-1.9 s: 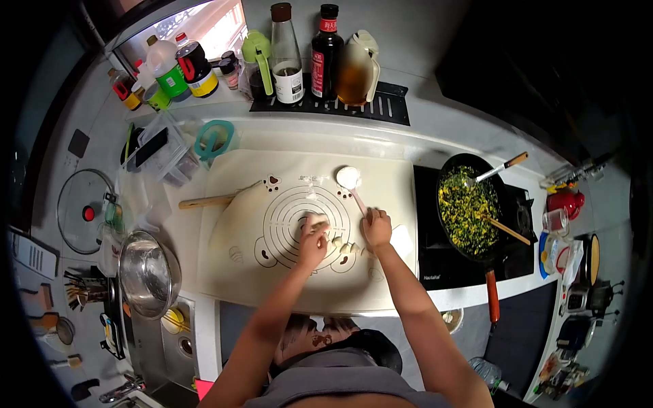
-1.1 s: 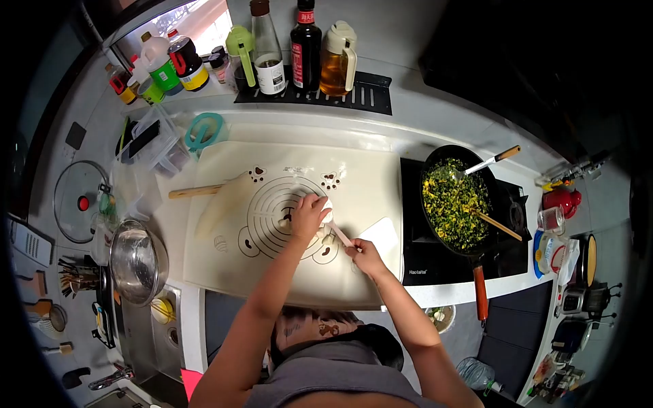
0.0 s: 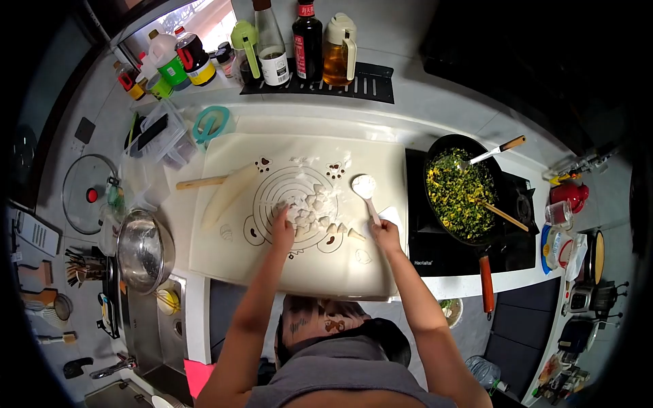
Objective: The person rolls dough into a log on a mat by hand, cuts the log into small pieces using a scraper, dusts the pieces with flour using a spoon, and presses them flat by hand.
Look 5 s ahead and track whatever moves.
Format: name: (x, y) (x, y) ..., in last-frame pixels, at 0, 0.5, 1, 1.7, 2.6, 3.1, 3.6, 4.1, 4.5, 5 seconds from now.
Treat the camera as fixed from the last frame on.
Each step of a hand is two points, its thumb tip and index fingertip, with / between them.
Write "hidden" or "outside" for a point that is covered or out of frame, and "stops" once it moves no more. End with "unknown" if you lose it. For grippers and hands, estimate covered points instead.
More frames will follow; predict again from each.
pink flour spoon: (368, 201) (374, 197) (382, 190) (384, 184) (377, 189) (382, 185) (383, 186) (382, 186) (383, 186) (382, 192)
bunch of small dough pieces: (317, 212) (335, 203) (333, 183) (348, 181) (354, 182) (345, 178) (344, 171) (340, 168) (342, 173) (349, 175)
left hand: (291, 221)/(289, 204) (365, 248)/(367, 230) (330, 201)/(324, 181) (366, 200)/(363, 179) (348, 155)/(350, 151) (332, 194)/(329, 176) (369, 208)/(375, 192) (362, 185)/(366, 169) (350, 170)/(342, 152) (299, 202)/(301, 190)
right hand: (372, 223)/(371, 223) (376, 220)/(378, 217) (382, 212)/(384, 210) (383, 206)/(387, 200) (379, 212)/(383, 207) (385, 209)/(388, 203) (383, 213)/(386, 207) (386, 217)/(390, 208) (382, 220)/(385, 210) (348, 223)/(347, 213)

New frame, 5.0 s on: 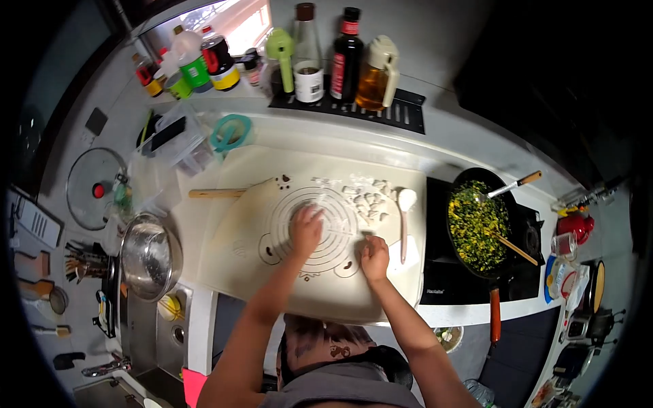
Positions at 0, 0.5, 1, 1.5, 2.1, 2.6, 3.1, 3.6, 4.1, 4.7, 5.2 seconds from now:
white dough scraper: (405, 254) (405, 254) (405, 254) (405, 254) (400, 254) (391, 264) (360, 277) (282, 237) (251, 238) stops
wooden rolling pin: (219, 193) (219, 193) (219, 193) (219, 193) (219, 193) (219, 193) (265, 217) (228, 221) stops
large piece of dough: (239, 211) (252, 204) (279, 235) (304, 246) (306, 251) (308, 250) (309, 250) (285, 250) (295, 250) (289, 254) (289, 257)
left hand: (320, 223)/(323, 211) (249, 219)/(241, 195) (264, 247)/(272, 224) (286, 257)/(296, 231) (334, 264)/(329, 242) (335, 254)/(331, 241) (283, 226)/(288, 220) (266, 254)/(267, 241) (269, 247)/(266, 249) stops
right hand: (368, 248)/(368, 238) (283, 236)/(282, 222) (285, 244)/(285, 219) (310, 258)/(313, 234) (391, 258)/(412, 264) (390, 261)/(391, 263) (361, 278)/(363, 274) (297, 244)/(299, 234) (270, 238)/(271, 234) (270, 242)/(269, 239) (268, 242)/(267, 238)

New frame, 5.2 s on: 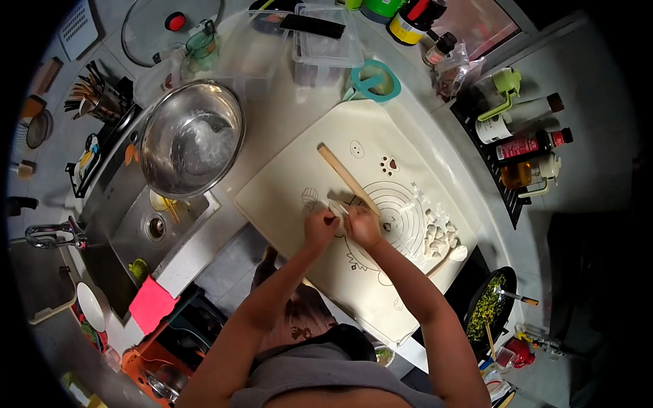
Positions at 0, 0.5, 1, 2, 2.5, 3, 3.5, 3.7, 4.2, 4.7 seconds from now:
white dough scraper: (339, 208) (363, 200) (375, 236) (364, 232) (371, 230) (365, 229) (388, 252) (384, 253) (376, 255) (384, 250)
large piece of dough: (352, 240) (354, 238) (367, 247) (358, 241) (362, 250) (356, 235) (371, 241) (372, 237) (374, 226) (374, 226)
left hand: (338, 219)/(333, 218) (329, 226)/(323, 223) (350, 244)/(355, 238) (345, 242)/(348, 230) (342, 251)/(346, 239) (336, 248)/(340, 237) (354, 259)/(359, 250) (354, 254)/(357, 247) (356, 261)/(362, 254) (351, 260)/(359, 256)
right hand: (346, 216)/(347, 211) (364, 201)/(370, 195) (383, 245)/(386, 241) (364, 241)/(366, 235) (374, 236)/(379, 231) (366, 234)/(369, 225) (396, 259)/(399, 250) (395, 267)/(396, 261) (382, 264)/(382, 255) (389, 256)/(394, 249)

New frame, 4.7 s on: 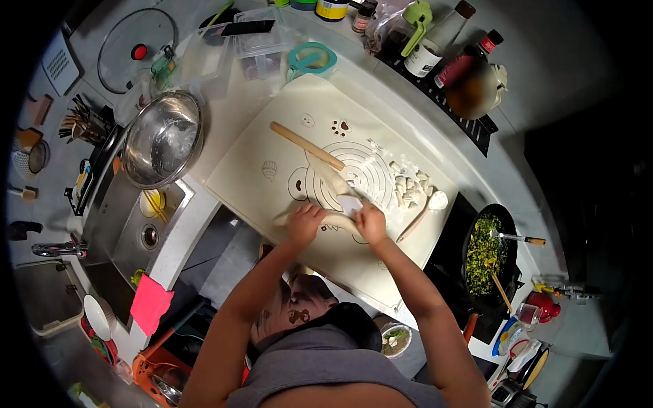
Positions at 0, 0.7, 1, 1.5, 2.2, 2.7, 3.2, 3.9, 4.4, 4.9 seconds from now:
white dough scraper: (349, 205) (360, 221) (352, 216) (395, 221) (392, 231) stops
large piece of dough: (331, 180) (331, 180) (331, 180) (331, 180) (349, 195) (315, 156) (230, 130) (253, 135) (345, 159) (337, 201)
clear plastic bag: (178, 139) (178, 139) (178, 139) (178, 139) (178, 139) (178, 139) (178, 139) (213, 117) (283, 172) (326, 176)
left hand: (317, 220)/(324, 214) (335, 226)/(340, 221) (335, 226)/(341, 220) (327, 237)/(334, 229) (334, 193)/(346, 181) (305, 154)/(307, 133) (187, 135)/(190, 119) (206, 124)/(210, 119) (248, 154)/(258, 154) (300, 151)/(321, 114)
right hand: (355, 210)/(359, 202) (371, 231)/(370, 226) (362, 228)/(361, 222) (397, 218)/(409, 210) (364, 220)/(379, 201) (315, 170)/(341, 150) (234, 131)/(233, 128) (257, 141)/(247, 120) (359, 177)/(339, 157) (344, 218)/(344, 199)

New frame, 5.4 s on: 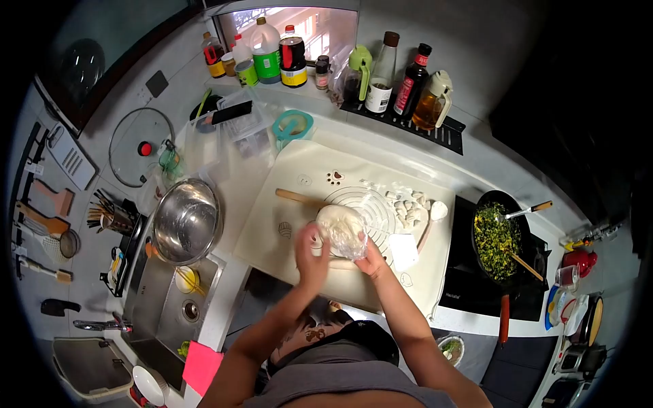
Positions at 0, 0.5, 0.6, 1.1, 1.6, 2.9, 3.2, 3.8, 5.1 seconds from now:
large piece of dough: (340, 228) (298, 235) (289, 236) (243, 242) (227, 235) (202, 218) stops
long thin dough log: (344, 264) (344, 264) (344, 264) (344, 264) (344, 264) (341, 262) (345, 260) (351, 232) (336, 239)
clear plastic bag: (344, 236) (302, 237) (293, 238) (245, 242) (228, 234) (201, 219) stops
left hand: (325, 239)/(316, 224) (274, 224)/(285, 222) (264, 225)/(275, 222) (219, 225)/(240, 222) (201, 230)/(219, 224) (324, 262)/(327, 250) (350, 264)/(348, 245) (354, 217)/(356, 200) (318, 226)/(322, 212)
right hand: (359, 230)/(345, 226) (330, 224)/(315, 225) (303, 235)/(305, 224) (257, 231)/(254, 235) (247, 213)/(244, 215) (364, 261)/(366, 258) (343, 263)/(354, 247) (360, 219)/(370, 206) (358, 241)/(368, 227)

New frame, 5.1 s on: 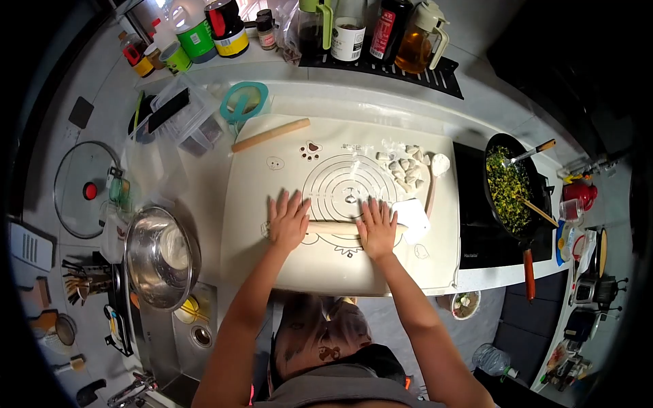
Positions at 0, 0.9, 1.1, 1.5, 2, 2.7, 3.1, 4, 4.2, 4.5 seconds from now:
long thin dough log: (333, 227) (341, 205) (339, 205) (336, 238) (332, 202) (330, 237) (331, 208) (331, 230) (331, 205) (332, 198)
left hand: (307, 216)/(306, 200) (348, 172)/(336, 151) (345, 174)/(334, 152) (335, 255)/(329, 232) (304, 172)/(293, 148) (284, 248)/(279, 226) (331, 196)/(328, 176) (328, 254)/(323, 230) (325, 190)/(311, 168) (316, 181)/(304, 161)
right hand: (359, 222)/(365, 202) (350, 174)/(365, 159) (346, 184)/(353, 165) (344, 260)/(349, 236) (353, 186)/(371, 167) (357, 254)/(364, 230) (328, 197)/(336, 178) (325, 261)/(335, 234) (331, 196)/(349, 177) (338, 183)/(351, 165)

